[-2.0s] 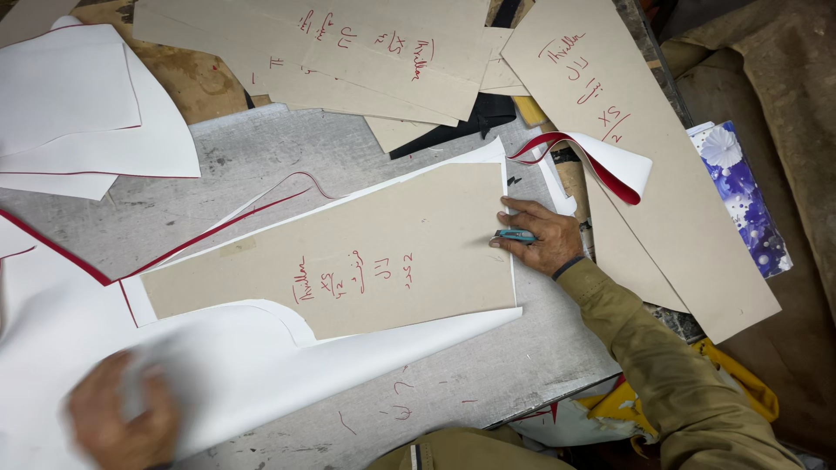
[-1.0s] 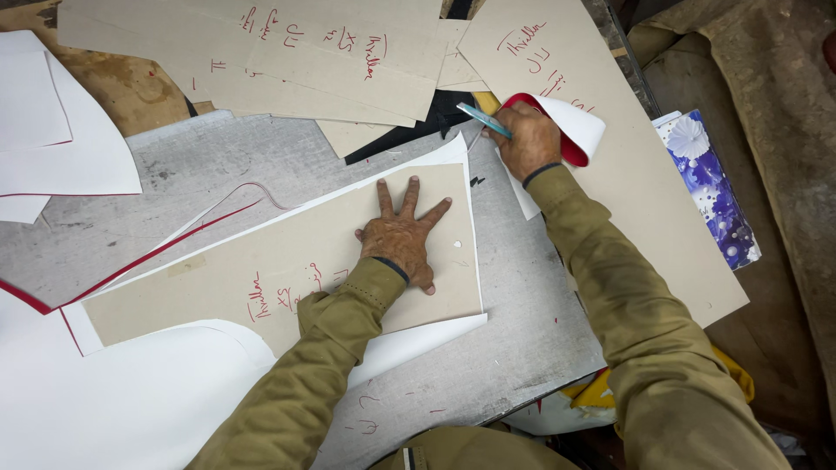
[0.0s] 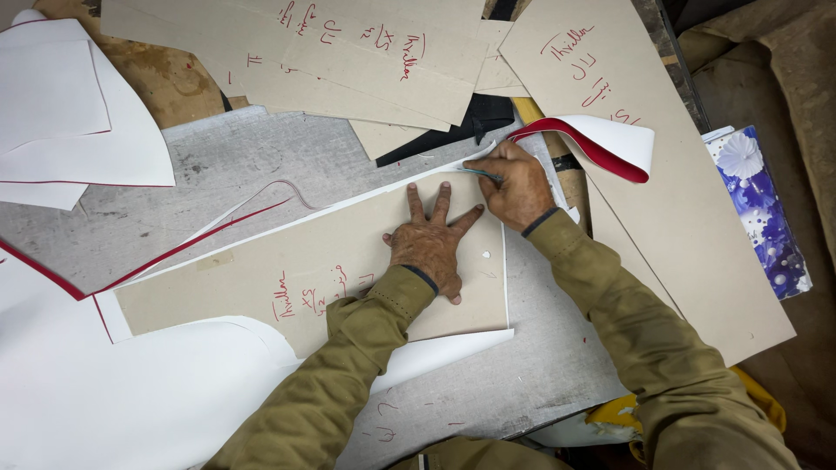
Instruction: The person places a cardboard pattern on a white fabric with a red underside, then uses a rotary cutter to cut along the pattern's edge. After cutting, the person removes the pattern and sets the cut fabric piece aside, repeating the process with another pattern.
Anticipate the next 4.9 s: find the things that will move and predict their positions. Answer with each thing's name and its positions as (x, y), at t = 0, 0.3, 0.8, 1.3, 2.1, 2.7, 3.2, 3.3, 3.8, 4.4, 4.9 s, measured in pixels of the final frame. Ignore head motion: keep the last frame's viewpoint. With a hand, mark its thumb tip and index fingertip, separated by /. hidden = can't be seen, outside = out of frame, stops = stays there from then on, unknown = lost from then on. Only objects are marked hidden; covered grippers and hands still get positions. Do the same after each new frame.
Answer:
teal cutter knife: (485, 174) (469, 165) (504, 166) (498, 219) (498, 215) (473, 173) (463, 169) (462, 170) (489, 168) (539, 171) (527, 256)
left hand: (450, 304)/(481, 207) (447, 302)/(478, 207) (445, 305)/(461, 196) (448, 308)/(464, 194) (448, 304)/(464, 191) (446, 303)/(464, 189) (447, 302)/(466, 188) (447, 302)/(466, 188) (451, 302)/(468, 189) stops
right hand: (481, 182)/(468, 165) (463, 168)/(458, 158) (501, 168)/(494, 155) (478, 218)/(482, 190) (478, 215)/(481, 187) (479, 177)/(470, 166) (465, 168)/(454, 159) (462, 167)/(456, 162) (504, 174)/(496, 167) (558, 182)/(546, 168) (503, 266)/(517, 233)

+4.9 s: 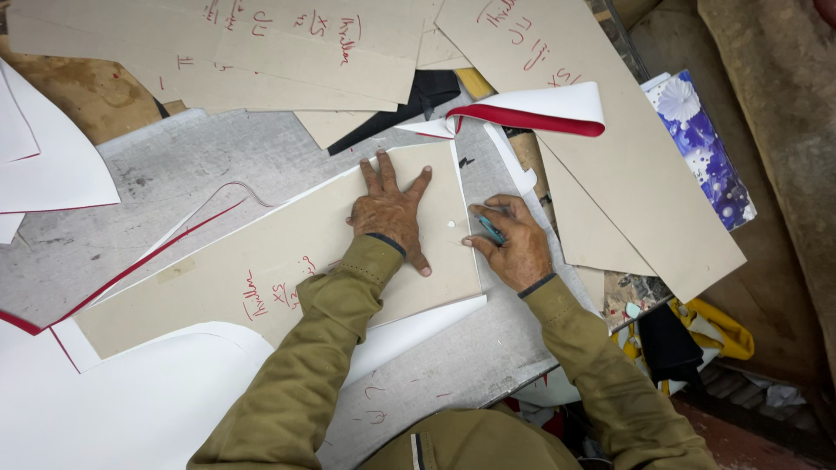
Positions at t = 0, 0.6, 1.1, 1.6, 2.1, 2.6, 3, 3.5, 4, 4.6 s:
teal cutter knife: (490, 230) (487, 226) (477, 159) (504, 179) (504, 179) (504, 179) (490, 186) (473, 194) (344, 194) (305, 191)
cardboard pattern with curved cutout: (303, 255) (301, 246) (299, 245) (311, 262) (400, 185) (557, 131) stops
large white and red fabric sheet: (98, 411) (98, 411) (98, 411) (101, 377) (64, 414) (27, 434) stops
cut white fabric panel: hidden hidden hidden hidden (312, 294) (312, 269) stops
thin red and white fabric trimming: (232, 183) (232, 183) (232, 183) (232, 183) (232, 183) (232, 183) (232, 183) (222, 188) (236, 193) (250, 193)
left hand: (425, 280)/(426, 166) (424, 273)/(427, 157) (423, 272)/(433, 153) (276, 335)/(216, 297) (271, 335)/(196, 299) (282, 341)/(200, 300) (284, 345)/(199, 300) (232, 210)/(222, 173) (231, 190)/(228, 191) (226, 192)/(225, 190)
right hand: (467, 242)/(477, 208) (465, 240)/(470, 208) (479, 174)/(481, 155) (449, 248)/(476, 206) (557, 202)/(561, 196) (657, 194)/(684, 184) (445, 195)/(478, 153) (479, 211)/(478, 188) (348, 205)/(329, 195) (309, 195)/(294, 195)

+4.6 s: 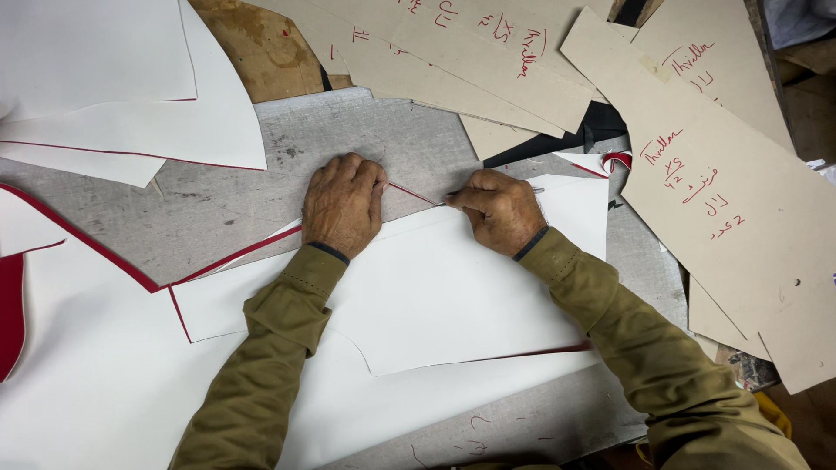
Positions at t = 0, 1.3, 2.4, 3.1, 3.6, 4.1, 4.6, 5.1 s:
teal cutter knife: (457, 198) (493, 170) (504, 154) (504, 154) (504, 154) (504, 154) (504, 154) (475, 179)
large white and red fabric sheet: (111, 385) (111, 385) outside (77, 390) (73, 391) (76, 386) (96, 356) (80, 377)
cut white fabric panel: (438, 287) (438, 287) (480, 275) (478, 308) (487, 278) (486, 269) (491, 265) (462, 268)
thin red and white fabric trimming: (402, 189) (395, 177) (299, 166) stops
left hand: (382, 184)/(378, 181) (369, 177)/(366, 176) (249, 359)/(185, 243) (374, 380)/(356, 347) (380, 354)/(372, 338) (385, 350)/(376, 347) (391, 348)/(383, 354) (393, 349)/(373, 344)
right hand: (463, 204)/(451, 202) (499, 191)/(479, 188) (245, 274)/(243, 252) (421, 231)/(410, 227) (398, 400)/(399, 380) (403, 390)/(398, 376) (432, 362)/(417, 353) (485, 178)/(477, 166)

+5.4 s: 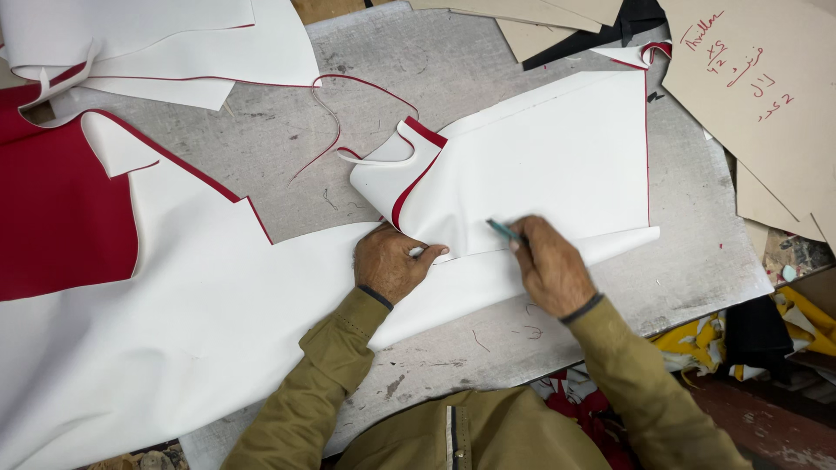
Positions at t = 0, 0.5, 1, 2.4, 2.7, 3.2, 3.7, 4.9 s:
teal cutter knife: (506, 232) (482, 277) (461, 282) (449, 271) (448, 269) (462, 267) (638, 197) (518, 198)
large white and red fabric sheet: (176, 294) (173, 298) (172, 299) (172, 298) (173, 298) (176, 298) (102, 314) (102, 314)
cut white fabric panel: (529, 163) (533, 174) (534, 172) (532, 171) (534, 171) (534, 171) (517, 174) (426, 182)
left hand: (447, 251)/(425, 249) (448, 252)/(424, 248) (449, 254)/(418, 257) (451, 250)/(420, 255) (450, 248)/(421, 253) (450, 248)/(422, 246) (409, 182)/(394, 169) (241, 143)/(274, 146)
right hand: (513, 235)/(510, 232) (489, 284)/(482, 271) (461, 289)/(452, 267) (458, 288)/(447, 265) (459, 288)/(447, 266) (480, 273)/(452, 259) (607, 199)/(645, 185) (505, 202)/(514, 198)

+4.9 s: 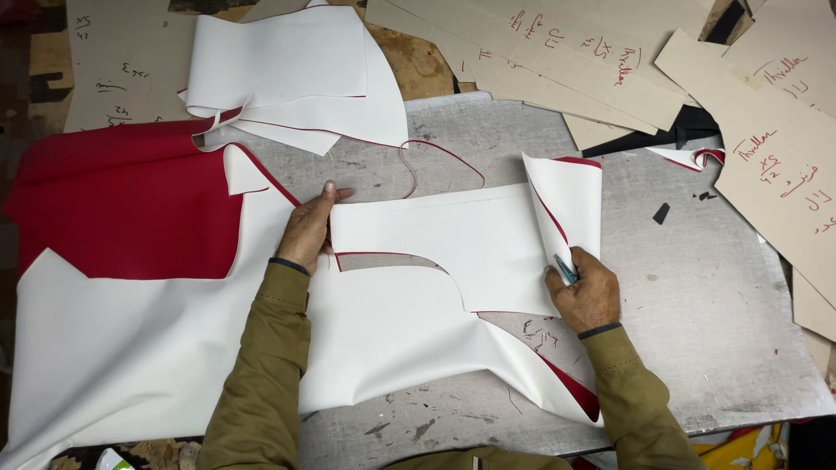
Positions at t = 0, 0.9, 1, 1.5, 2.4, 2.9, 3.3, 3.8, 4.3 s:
teal cutter knife: (566, 270) (552, 277) (553, 277) (551, 279) (551, 232) (681, 218) (399, 200) (375, 216) (557, 375)
large white and red fabric sheet: (196, 300) (196, 300) (196, 300) (196, 300) (196, 300) (196, 300) (196, 300) (225, 300) (247, 305)
cut white fabric panel: (483, 242) (485, 243) (486, 242) (485, 242) (444, 260) (491, 188) (267, 64) (281, 117) (281, 117)
thin red and white fabric trimming: (431, 145) (431, 145) (431, 145) (431, 145) (431, 145) (431, 145) (431, 145) (333, 231) (475, 260)
left hand: (336, 185)/(359, 191) (321, 185)/(321, 173) (327, 189)/(325, 173) (318, 191)/(320, 178) (308, 191)/(309, 175) (423, 167)/(430, 154) (220, 36)/(165, 32) (293, 243)/(294, 232) (410, 355)/(424, 322)
right hand: (553, 272)/(563, 269) (549, 273)/(566, 256) (549, 272)/(567, 258) (550, 273)/(568, 260) (504, 256)/(531, 239) (615, 187)/(626, 182) (402, 219)/(392, 186) (350, 232)/(351, 230) (540, 396)/(539, 397)

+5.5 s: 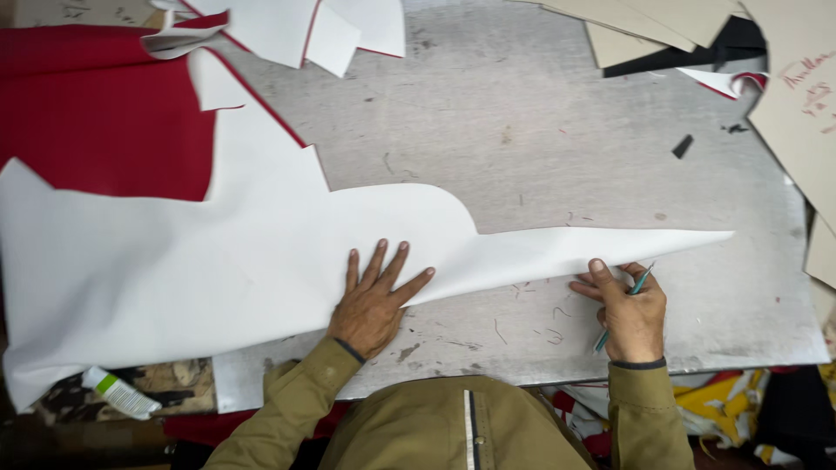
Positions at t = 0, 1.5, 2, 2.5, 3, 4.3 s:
teal cutter knife: (624, 308) (619, 231) (633, 212) (629, 95) hidden (643, 198)
large white and red fabric sheet: (222, 242) (193, 234) (195, 221) (190, 151) (264, 136) (322, 179)
left hand: (400, 299)/(432, 270) (204, 333)/(195, 294) (177, 316)/(175, 270) outside unknown
right hand: (596, 265)/(607, 261) (589, 204)/(603, 203) (605, 177)/(625, 170) (594, 52)/(614, 43) (729, 140)/(731, 149) (610, 200)/(649, 182)

